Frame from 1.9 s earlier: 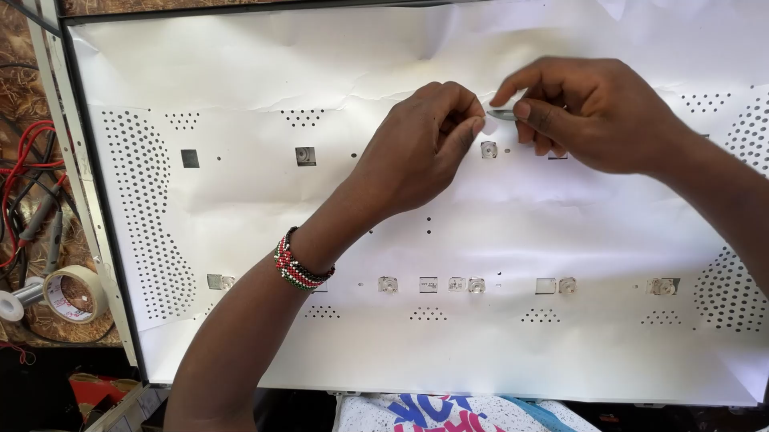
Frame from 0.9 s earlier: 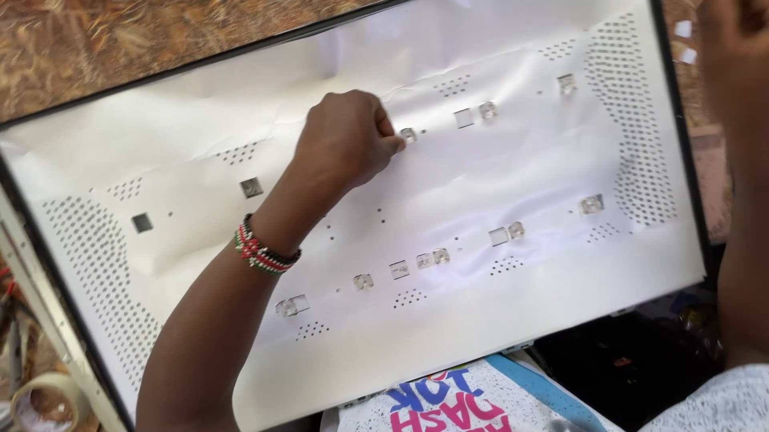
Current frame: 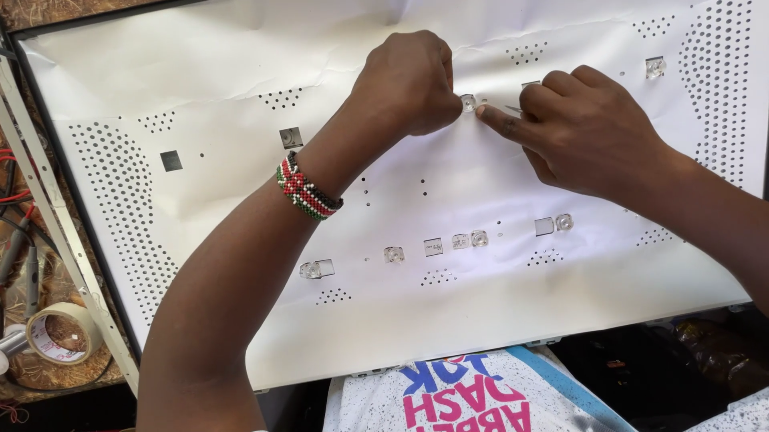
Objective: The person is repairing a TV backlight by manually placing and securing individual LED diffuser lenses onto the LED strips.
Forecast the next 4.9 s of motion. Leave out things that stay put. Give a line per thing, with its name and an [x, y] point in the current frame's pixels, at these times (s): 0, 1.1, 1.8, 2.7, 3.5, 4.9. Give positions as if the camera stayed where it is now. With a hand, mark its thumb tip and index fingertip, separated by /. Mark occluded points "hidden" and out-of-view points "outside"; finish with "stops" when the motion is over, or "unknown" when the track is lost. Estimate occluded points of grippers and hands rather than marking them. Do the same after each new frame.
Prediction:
small pointed metal blade tool: [513, 110] [491, 82] [503, 90] [499, 94] [497, 100] [493, 95]
left hand: [436, 100]/[442, 101] [438, 92]/[448, 109] [484, 87]/[472, 81] [492, 83]/[475, 76] [487, 88]/[472, 76] [481, 88]/[467, 77]
right hand: [529, 121]/[484, 115] [503, 85]/[490, 77] [507, 93]/[505, 101] [508, 96]/[505, 103] [506, 102]/[503, 108] [505, 92]/[502, 101]

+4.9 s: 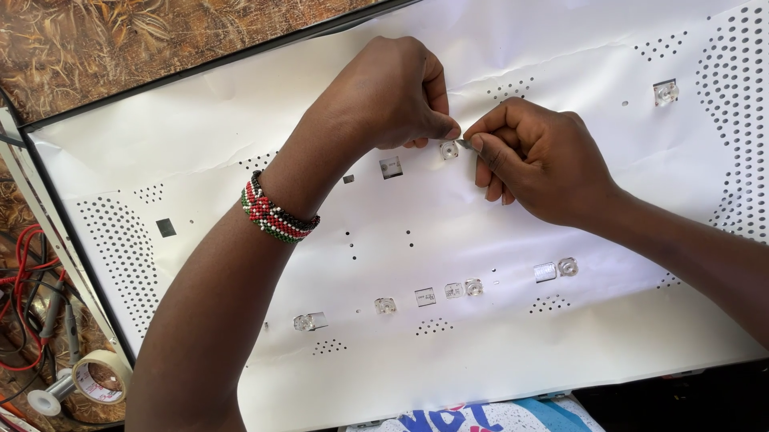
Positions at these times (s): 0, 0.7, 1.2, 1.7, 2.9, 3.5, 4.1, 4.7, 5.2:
left hand: [452, 138]/[433, 131] [447, 137]/[432, 133] [443, 136]/[430, 132] [446, 137]/[431, 130] [445, 139]/[432, 132] [450, 138]/[433, 130] [449, 137]/[432, 130] [449, 139]/[432, 131] [436, 136]/[432, 130]
right hand: [477, 141]/[476, 149] [484, 137]/[463, 135] [480, 137]/[459, 135] [487, 136]/[470, 137] [493, 134]/[478, 133] [478, 149]/[476, 150] [481, 151]/[478, 152] [482, 146]/[475, 153] [485, 151]/[478, 147]

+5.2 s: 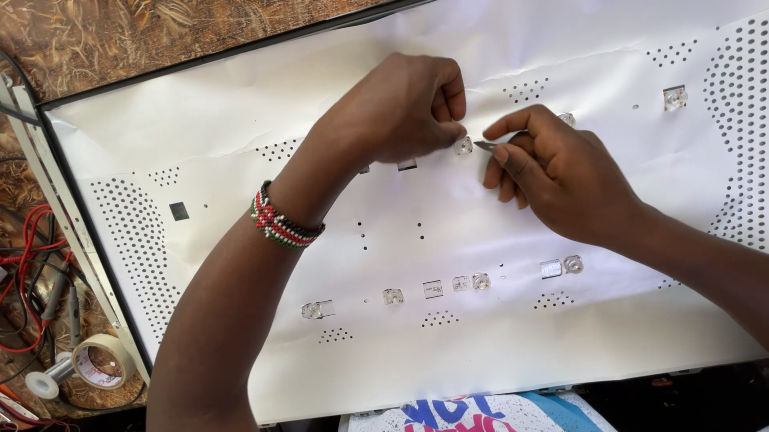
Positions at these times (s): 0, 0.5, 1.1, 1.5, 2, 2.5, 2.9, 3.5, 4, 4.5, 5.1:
small pointed metal blade tool: [487, 145] [480, 144] [486, 125] [490, 112] [481, 92] [467, 117] [474, 126] [485, 141] [495, 154] stops
left hand: [452, 132]/[449, 126] [463, 157]/[460, 134] [456, 156]/[458, 135] [465, 163]/[459, 134] [459, 159]/[456, 130] [451, 156]/[456, 135] [463, 130]/[446, 105] [455, 128]/[435, 116] [433, 159]/[430, 170] [444, 161]/[440, 177] [429, 155]/[439, 175]
right hand: [500, 148]/[492, 144] [500, 146]/[507, 154] [523, 138]/[487, 125] [478, 144]/[479, 144] [485, 128]/[485, 132] [476, 154]/[480, 147] outside [505, 158]/[486, 138] [500, 165]/[476, 160] [492, 162]/[472, 157] [493, 184]/[475, 163]

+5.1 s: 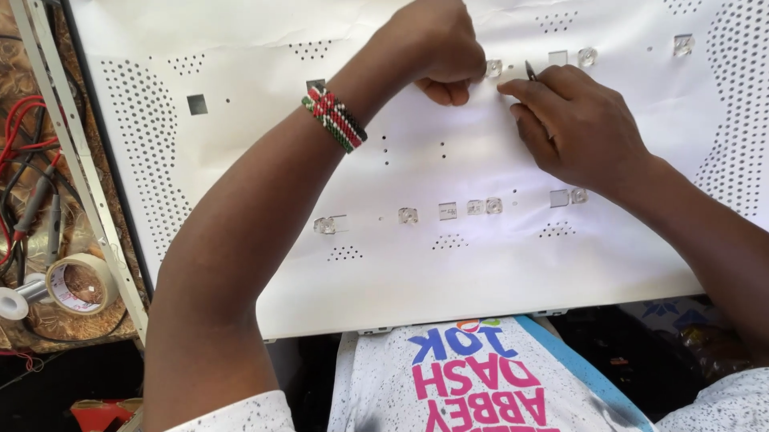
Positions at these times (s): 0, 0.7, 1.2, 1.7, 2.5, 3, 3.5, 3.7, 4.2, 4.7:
small pointed metal blade tool: [531, 72] [520, 76] [528, 60] [507, 86] [506, 81] [506, 82] [517, 75] [532, 65] [529, 82] [514, 77]
left hand: [465, 71]/[472, 92] [477, 70]/[476, 82] [461, 68]/[472, 91] [451, 76]/[464, 108] stops
right hand: [522, 107]/[506, 85] [528, 96]/[503, 80] [530, 100]/[502, 80] [528, 93]/[535, 94] [534, 85]/[516, 92] [529, 82]/[521, 87] [554, 92]/[547, 108] [550, 77]/[554, 76] [541, 79]/[535, 70] [524, 84]/[533, 91]

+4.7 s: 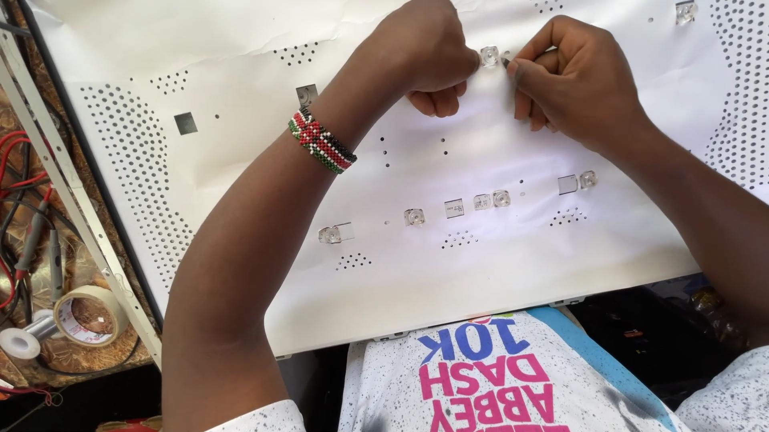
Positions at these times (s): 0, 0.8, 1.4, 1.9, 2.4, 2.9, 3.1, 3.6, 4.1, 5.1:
small pointed metal blade tool: [506, 62] [506, 62] [504, 63] [487, 83] [535, 69] [578, 54] [597, 48] [645, 33] [618, 63] [565, 124]
left hand: [453, 65]/[458, 95] [452, 65]/[457, 98] [455, 66]/[459, 98] [453, 66]/[460, 99] [462, 59]/[463, 100] [469, 52]/[468, 92] [473, 42]/[481, 76] [510, 57]/[497, 39] [448, 77]/[450, 45] [519, 199]/[546, 167]
right hand: [517, 69]/[527, 75] [508, 59]/[526, 72] [506, 60]/[525, 69] [485, 81]/[501, 91] [548, 83]/[502, 71] [544, 81]/[503, 68] [542, 82]/[500, 67] [629, 35]/[619, 14] [524, 78]/[523, 74] [550, 137]/[533, 116]

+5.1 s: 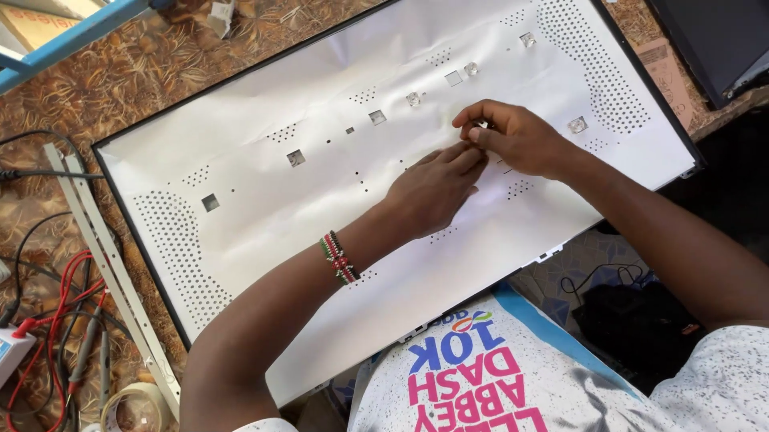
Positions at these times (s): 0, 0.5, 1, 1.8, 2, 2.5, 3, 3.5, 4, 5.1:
small pointed metal blade tool: [482, 125] [534, 124] [570, 119] hidden hidden hidden hidden [575, 54] [571, 45] [579, 36]
left hand: [476, 190]/[486, 162] [492, 198]/[507, 166] [492, 205]/[496, 165] [483, 171]/[472, 122] [489, 170]/[475, 128] [388, 160]/[378, 116] [389, 158]/[376, 115] [528, 63]/[502, 58] [532, 48]/[531, 65] [512, 45]/[525, 63]
right hand: [475, 136]/[460, 129] [520, 127]/[505, 127] [553, 127]/[544, 123] [572, 108]/[571, 80] [513, 149]/[492, 129] [518, 94]/[511, 60] [532, 69]/[527, 42] [550, 59]/[551, 56] [557, 50]/[551, 48] [573, 35]/[559, 34]

